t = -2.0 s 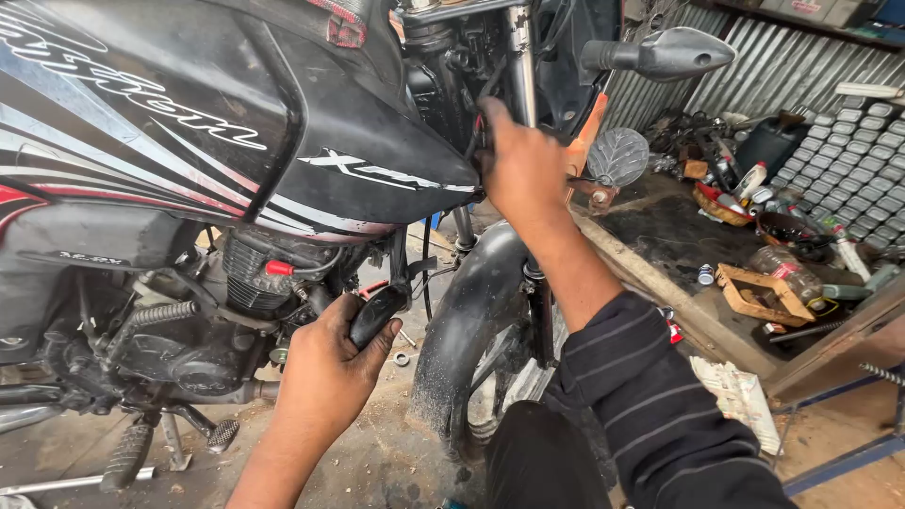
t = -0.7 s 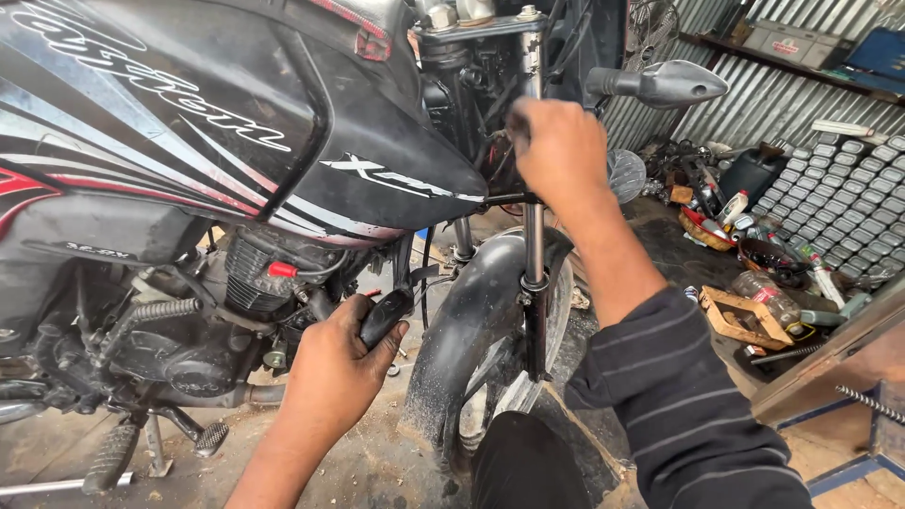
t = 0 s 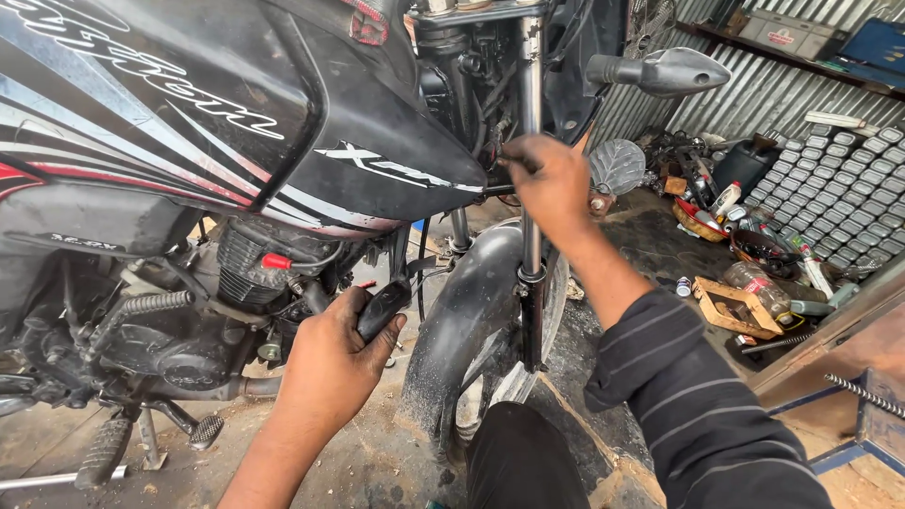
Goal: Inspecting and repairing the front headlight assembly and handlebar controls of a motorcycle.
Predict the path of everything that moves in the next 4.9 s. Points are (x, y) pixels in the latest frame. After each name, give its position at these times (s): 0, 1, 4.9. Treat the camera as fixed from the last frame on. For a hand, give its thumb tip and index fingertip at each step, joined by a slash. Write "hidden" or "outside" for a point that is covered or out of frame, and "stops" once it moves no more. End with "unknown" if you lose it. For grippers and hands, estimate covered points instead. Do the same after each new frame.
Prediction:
black and red motorcycle: (276, 163) (302, 137) (155, 305)
left hand: (399, 323)/(374, 288) (413, 307)/(383, 309) (319, 362)/(287, 358)
right hand: (514, 162)/(509, 145) (504, 183)/(503, 164) unknown

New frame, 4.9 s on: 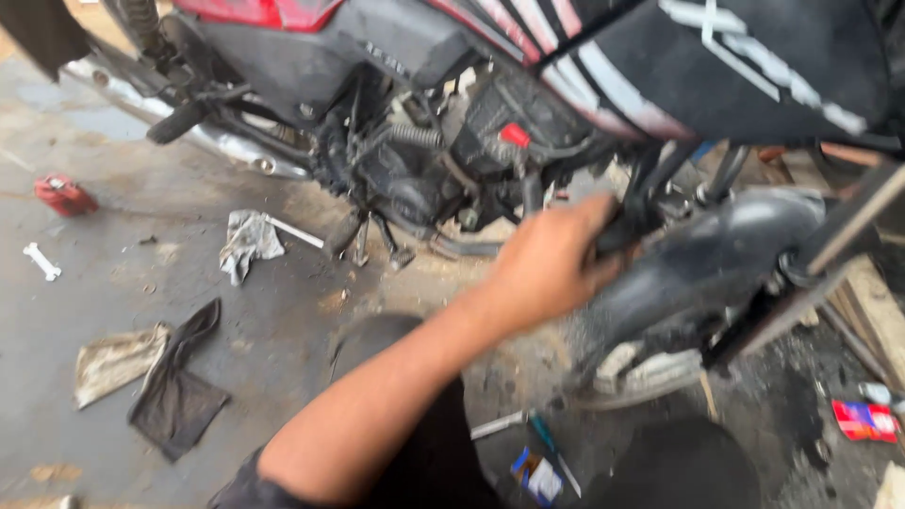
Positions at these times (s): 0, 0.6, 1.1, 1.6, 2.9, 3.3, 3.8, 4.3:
black and red motorcycle: (552, 99) (499, 103) outside outside (687, 30) (678, 49) (698, 49) (727, 61)
left hand: (637, 262)/(610, 233) (495, 375)/(483, 349) (455, 303)/(463, 283) (803, 120)/(809, 86) (655, 20)/outside (622, 33)/outside (626, 37)/outside (640, 41)/outside

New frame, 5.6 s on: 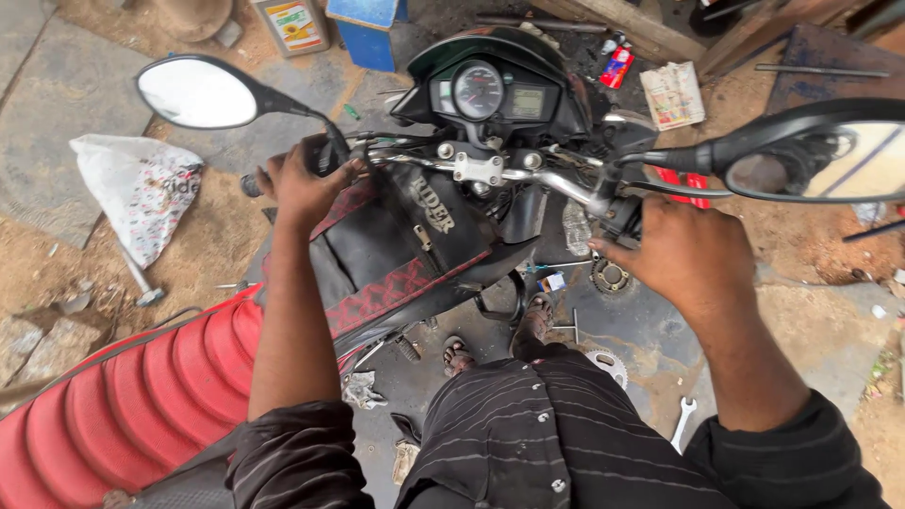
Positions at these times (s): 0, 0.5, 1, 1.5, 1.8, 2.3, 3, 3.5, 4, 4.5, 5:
black and red motorcycle: (410, 233) (404, 213) (491, 177) (540, 147) (488, 192) (415, 239) (412, 229) (424, 191) (443, 179) (458, 159) (420, 175)
left hand: (361, 166)/(323, 140) (325, 150)/(291, 124) (282, 194)/(244, 184) (652, 317)/(596, 312) (599, 370)/(561, 360) (470, 397)/(439, 407) (480, 363)/(469, 371) (523, 360)/(494, 363) (534, 326)/(497, 332) (557, 312)/(514, 306) (524, 360)/(489, 359)
right hand: (594, 250)/(661, 228) (588, 225)/(638, 205) (801, 307)/(734, 251) (746, 173)/(734, 178) (715, 182)/(706, 185) (721, 177)/(714, 182) (751, 199)/(743, 202) (747, 190)/(740, 194) (746, 195)/(738, 198) (744, 196)/(735, 201) (749, 202)/(740, 207)

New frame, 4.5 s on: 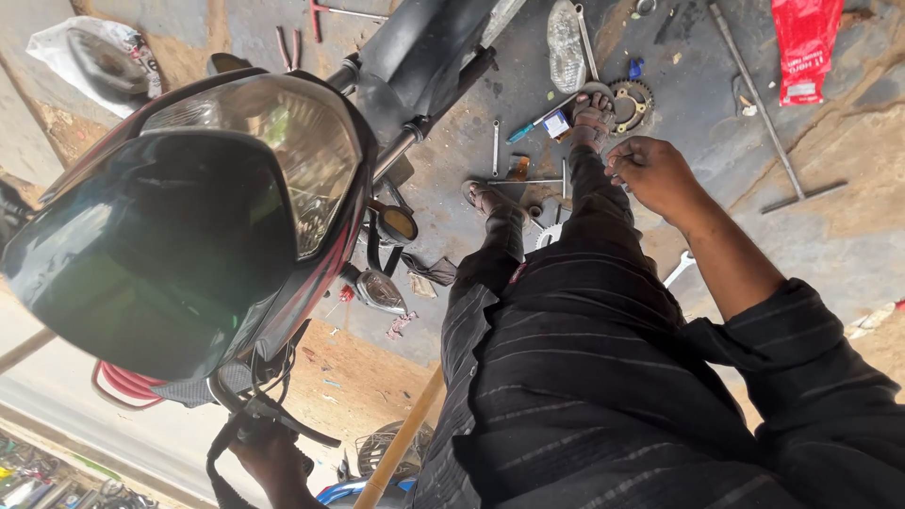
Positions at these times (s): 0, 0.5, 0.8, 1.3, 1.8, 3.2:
black and red motorcycle: (191, 254) (179, 262) (200, 279) (226, 299) (220, 304) (242, 292)
left hand: (280, 415)/(247, 414) (285, 423)/(246, 438) (291, 424)/(249, 425) (318, 434)/(285, 423) (313, 439)/(270, 435) (333, 428)/(317, 424)
right hand: (617, 161)/(611, 161) (630, 164)/(623, 165) (625, 152)/(620, 155) (602, 162)/(598, 161) (578, 195)/(575, 195) (625, 142)/(638, 159)

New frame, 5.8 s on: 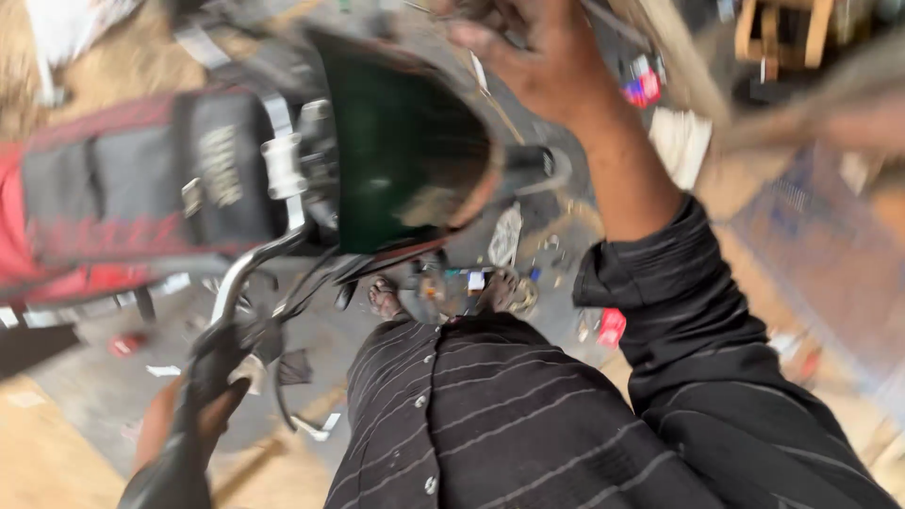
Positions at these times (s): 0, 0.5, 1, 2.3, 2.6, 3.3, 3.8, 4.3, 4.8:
black and red motorcycle: (240, 184) (199, 156) (241, 151) (170, 163) (225, 144) (208, 149) (258, 147) (239, 136) (257, 138)
left hand: (246, 381)/(228, 369) (139, 424)/(124, 429) (222, 364)/(198, 389) (270, 436)/(270, 439) unknown
right hand: (464, 35)/(456, 16) (510, 120)/(476, 100) (524, 152)/(499, 139) (380, 243)/(413, 210) (415, 240)/(448, 216) (424, 264)/(434, 237) (456, 295)/(503, 269) (499, 293)/(509, 306) (501, 281)/(524, 289)

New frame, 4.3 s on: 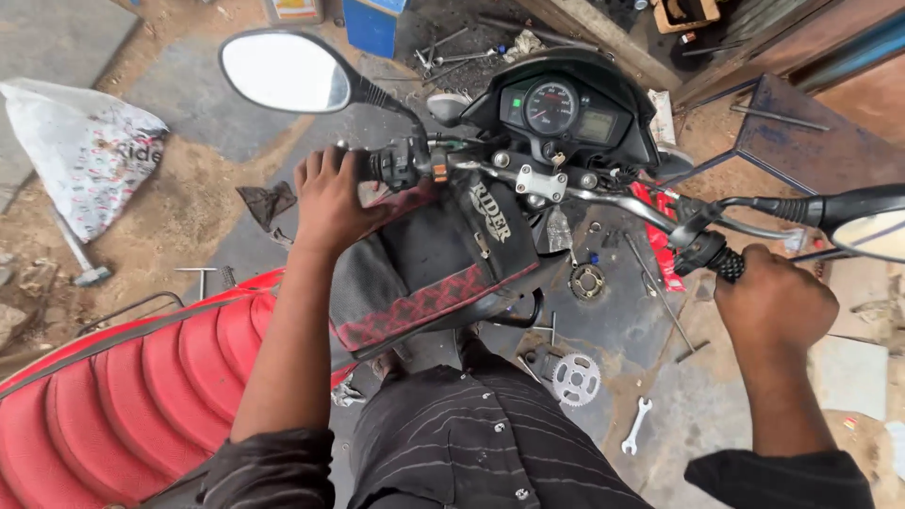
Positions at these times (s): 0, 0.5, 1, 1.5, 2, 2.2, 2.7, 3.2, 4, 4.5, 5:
black and red motorcycle: (452, 240) (443, 244) (434, 244) (428, 245) (428, 240) (427, 234) (459, 168) (445, 158) (429, 185) (469, 178) (454, 184)
left hand: (396, 209)/(360, 156) (389, 193)/(354, 159) (381, 178)/(352, 167) (368, 171)/(346, 179) (359, 149)/(337, 155) (334, 155)/(308, 141) (540, 263)/(543, 255) (442, 335)/(415, 310) (422, 346)/(410, 344) (451, 320)/(441, 300) (426, 288)/(413, 275)
right hand: (729, 279)/(753, 283) (713, 274)/(738, 271) (703, 272)/(728, 277) (689, 288)/(713, 277) (688, 276)/(706, 281) (656, 281)/(693, 277) (533, 314)/(514, 267) (525, 416)/(484, 391) (593, 333)/(575, 334) (601, 274)/(590, 287) (652, 191)/(606, 176)

